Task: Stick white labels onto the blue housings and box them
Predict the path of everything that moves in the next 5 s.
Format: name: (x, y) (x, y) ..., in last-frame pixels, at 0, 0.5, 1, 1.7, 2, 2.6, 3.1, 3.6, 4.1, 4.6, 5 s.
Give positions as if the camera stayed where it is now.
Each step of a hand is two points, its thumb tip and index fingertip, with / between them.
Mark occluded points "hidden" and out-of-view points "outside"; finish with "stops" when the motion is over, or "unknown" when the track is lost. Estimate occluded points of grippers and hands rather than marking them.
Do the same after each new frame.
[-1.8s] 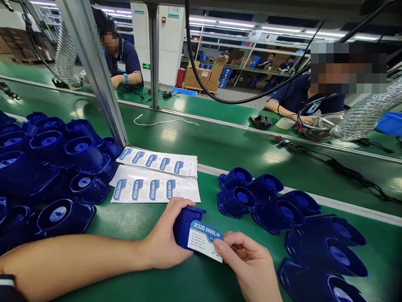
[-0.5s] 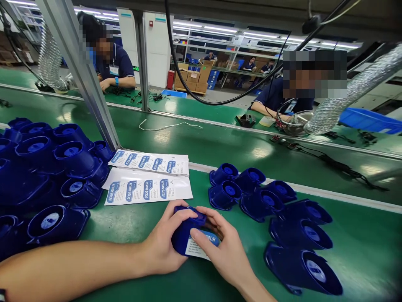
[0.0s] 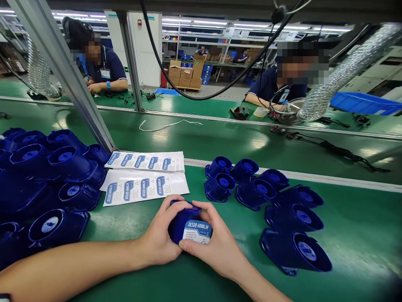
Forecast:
blue plastic housing: (185, 225) (181, 207) (188, 215) (188, 221) (189, 222) (189, 226) (192, 229) (192, 230) (194, 237) (192, 234) (194, 237)
white and blue label: (197, 232) (191, 209) (194, 216) (195, 221) (196, 222) (195, 225) (195, 235) (196, 232) (198, 242) (196, 236) (196, 246)
left hand: (185, 240)/(194, 210) (194, 230)/(174, 193) (182, 225)/(183, 196) (188, 229)/(184, 210) (190, 229)/(185, 211) (192, 223)/(182, 216) (192, 214)/(185, 214) (190, 214)/(186, 215) (187, 227)/(189, 221) (182, 229)/(188, 215) (184, 235)/(190, 217)
right hand: (182, 241)/(192, 206) (190, 224)/(192, 198) (196, 233)/(194, 205) (194, 235)/(198, 215) (195, 236)/(201, 217) (197, 234)/(200, 221) (197, 223)/(195, 214) (185, 249)/(191, 224) (189, 224)/(196, 224) (183, 246)/(188, 228) (185, 233)/(189, 229)

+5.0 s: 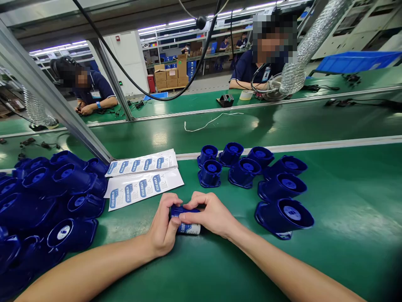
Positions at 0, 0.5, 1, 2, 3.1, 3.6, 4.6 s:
blue plastic housing: (185, 220) (188, 221) (188, 199) (180, 207) (188, 240) stops
blue plastic housing: (210, 173) (210, 173) (210, 173) (210, 173) (210, 173) (209, 175) (181, 204)
white and blue label: (189, 227) (191, 226) (193, 207) (176, 218) hidden hidden hidden
white and blue label: (160, 183) (160, 183) (160, 183) (160, 183) (161, 185) (208, 145) (221, 145)
left hand: (176, 219)/(181, 204) (177, 216)/(181, 203) (168, 210)/(164, 183) (191, 226)/(172, 188) (168, 210)/(158, 193) (169, 217)/(177, 197) (184, 220)/(168, 189)
right hand: (178, 218)/(184, 215) (196, 220)/(190, 209) (197, 198)/(183, 195) (185, 214)/(184, 200) (157, 180)/(155, 177) (206, 171)/(209, 149) (206, 190)/(228, 158)

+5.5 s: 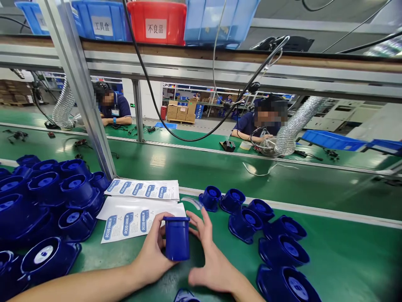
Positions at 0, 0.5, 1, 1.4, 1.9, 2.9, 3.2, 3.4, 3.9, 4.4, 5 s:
blue plastic housing: (177, 238) (184, 251) (174, 236) (174, 241) (177, 247) (177, 248) (177, 248) (177, 248) (177, 248) (177, 247) (181, 250)
white and blue label: (192, 202) (194, 194) (211, 231) (193, 242) (190, 244) (188, 245) (188, 244) (188, 244) (187, 242) (188, 244) (191, 252)
left hand: (188, 261)/(174, 220) (179, 264)/(191, 235) (176, 249)/(174, 219) (177, 253)/(179, 219) (178, 256)/(182, 220) (179, 256)/(182, 219) (178, 255)/(182, 220) (178, 255)/(182, 220) (179, 256)/(182, 220) (179, 255)/(182, 220) (176, 255)/(185, 227)
right hand: (184, 273)/(201, 208) (181, 243)/(201, 205) (211, 232)/(218, 231) (197, 237)/(205, 244) (194, 242)/(202, 251) (192, 243)/(201, 250) (192, 243)/(200, 249) (192, 241)/(200, 249) (191, 239)/(199, 248) (192, 241)/(201, 249) (190, 237)/(195, 222)

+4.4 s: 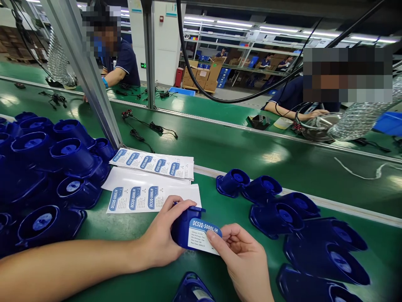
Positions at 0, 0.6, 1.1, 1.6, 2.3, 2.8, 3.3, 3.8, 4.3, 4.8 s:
blue plastic housing: (187, 226) (191, 232) (195, 226) (208, 227) (197, 232) (195, 234) (194, 233) (195, 232) (193, 235) (194, 236)
white and blue label: (205, 237) (207, 246) (202, 232) (216, 231) (204, 237) (204, 239) (201, 239) (201, 238) (199, 241) (200, 242)
left hand: (190, 241)/(197, 206) (186, 239)/(202, 215) (189, 240)/(190, 206) (196, 246)/(189, 201) (194, 250)/(192, 217) (194, 251)/(192, 218) (197, 251)/(192, 218) (197, 250)/(193, 218) (196, 254)/(191, 222) (198, 257)/(194, 225)
right hand: (209, 231)/(217, 239) (207, 227)/(213, 208) (187, 257)/(207, 205) (218, 250)/(208, 213) (197, 254)/(203, 221) (198, 255)/(202, 222) (198, 258)/(202, 222) (198, 251)/(201, 221) (196, 252)/(199, 222) (197, 260)/(201, 226)

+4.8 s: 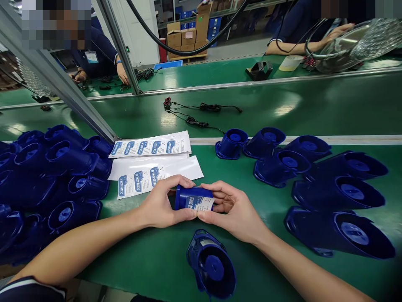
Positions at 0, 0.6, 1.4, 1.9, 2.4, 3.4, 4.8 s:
blue plastic housing: (193, 200) (193, 200) (193, 202) (194, 202) (194, 202) (191, 201) (197, 209)
white and blue label: (200, 204) (200, 206) (200, 203) (199, 205) (200, 203) (195, 203) (204, 212)
left hand: (198, 216)/(192, 191) (198, 216)/(192, 193) (201, 216)/(194, 196) (201, 215)/(193, 174) (202, 211)/(195, 177) (175, 186)/(183, 169) (183, 220)/(203, 195)
right hand: (198, 218)/(201, 191) (198, 219)/(200, 193) (200, 218)/(203, 197) (193, 221)/(202, 197) (198, 221)/(206, 199) (194, 223)/(192, 185) (195, 226)/(190, 195)

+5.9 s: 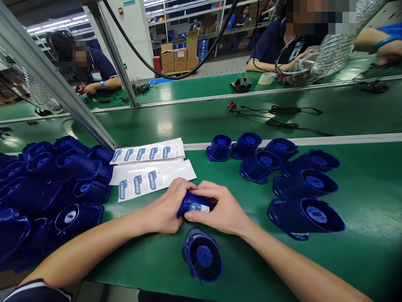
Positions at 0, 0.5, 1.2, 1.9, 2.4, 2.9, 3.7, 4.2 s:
blue plastic housing: (193, 206) (195, 211) (192, 205) (185, 187) (183, 187) (183, 186) (184, 189) (187, 184)
white and blue label: (199, 208) (200, 220) (196, 210) (187, 195) (183, 197) (180, 192) (181, 196) (186, 189)
left hand: (181, 216)/(198, 194) (180, 217)/(204, 197) (176, 210)/(199, 184) (181, 188)/(183, 171) (184, 184)/(183, 171) (189, 193)/(185, 169) (191, 199)/(188, 172) (194, 202)/(180, 167)
right hand: (185, 216)/(185, 201) (192, 216)/(191, 205) (209, 214)/(192, 184) (192, 205)/(187, 175) (182, 204)/(184, 176) (184, 205)/(187, 171) (191, 195)/(188, 175) (199, 182)/(191, 170)

